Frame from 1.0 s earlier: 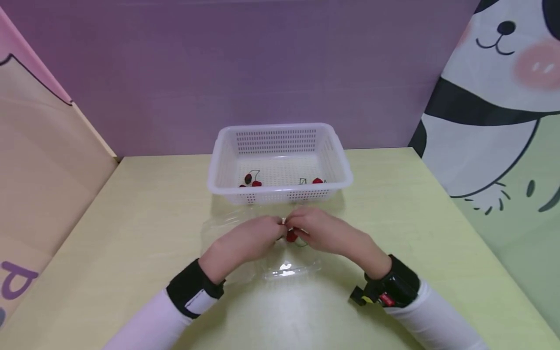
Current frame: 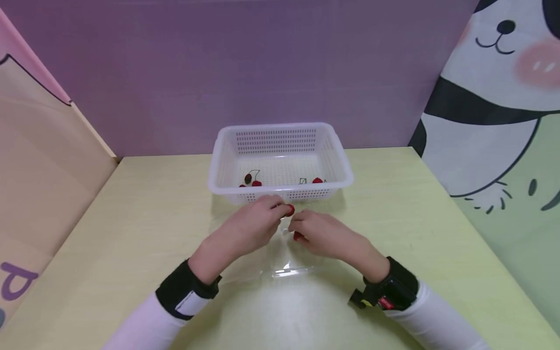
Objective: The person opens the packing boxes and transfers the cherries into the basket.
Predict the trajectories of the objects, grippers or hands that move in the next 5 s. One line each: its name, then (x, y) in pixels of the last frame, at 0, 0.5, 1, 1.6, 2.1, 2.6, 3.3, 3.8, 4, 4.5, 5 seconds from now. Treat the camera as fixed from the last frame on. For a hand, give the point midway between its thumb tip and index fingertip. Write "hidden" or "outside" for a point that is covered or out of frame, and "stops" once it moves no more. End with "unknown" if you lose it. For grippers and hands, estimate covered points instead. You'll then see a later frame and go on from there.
red cherry: (290, 210) (294, 194) (287, 182) (275, 175) (267, 173) (261, 172) (253, 175) hidden hidden hidden hidden
bunch of red cherries with stems: (297, 236) (301, 238) (303, 240) (301, 239) (297, 237) (295, 234) (295, 227) (297, 222) (298, 219) (297, 213) (298, 205)
left hand: (287, 216) (288, 202) (280, 191) (268, 182) (261, 178) (255, 177) (250, 178) (250, 181) (250, 181) (252, 184) (244, 189)
right hand: (297, 236) (300, 238) (301, 240) (305, 242) (300, 240) (297, 237) (292, 229) (293, 225) (293, 222) (292, 216) (294, 205)

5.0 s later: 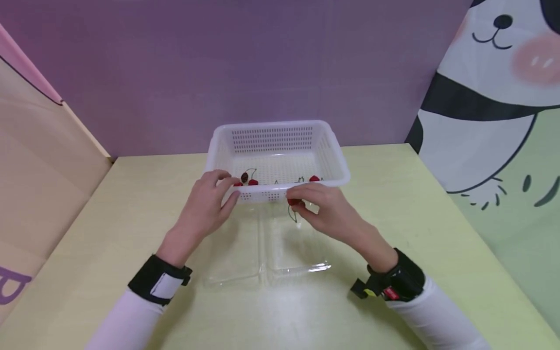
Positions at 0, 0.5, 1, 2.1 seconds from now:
bunch of red cherries with stems: (295, 204) (300, 191) (314, 173) (322, 169)
left hand: (240, 188) (233, 191) (228, 191) (221, 191)
right hand: (290, 205) (298, 190) (311, 169) (321, 167)

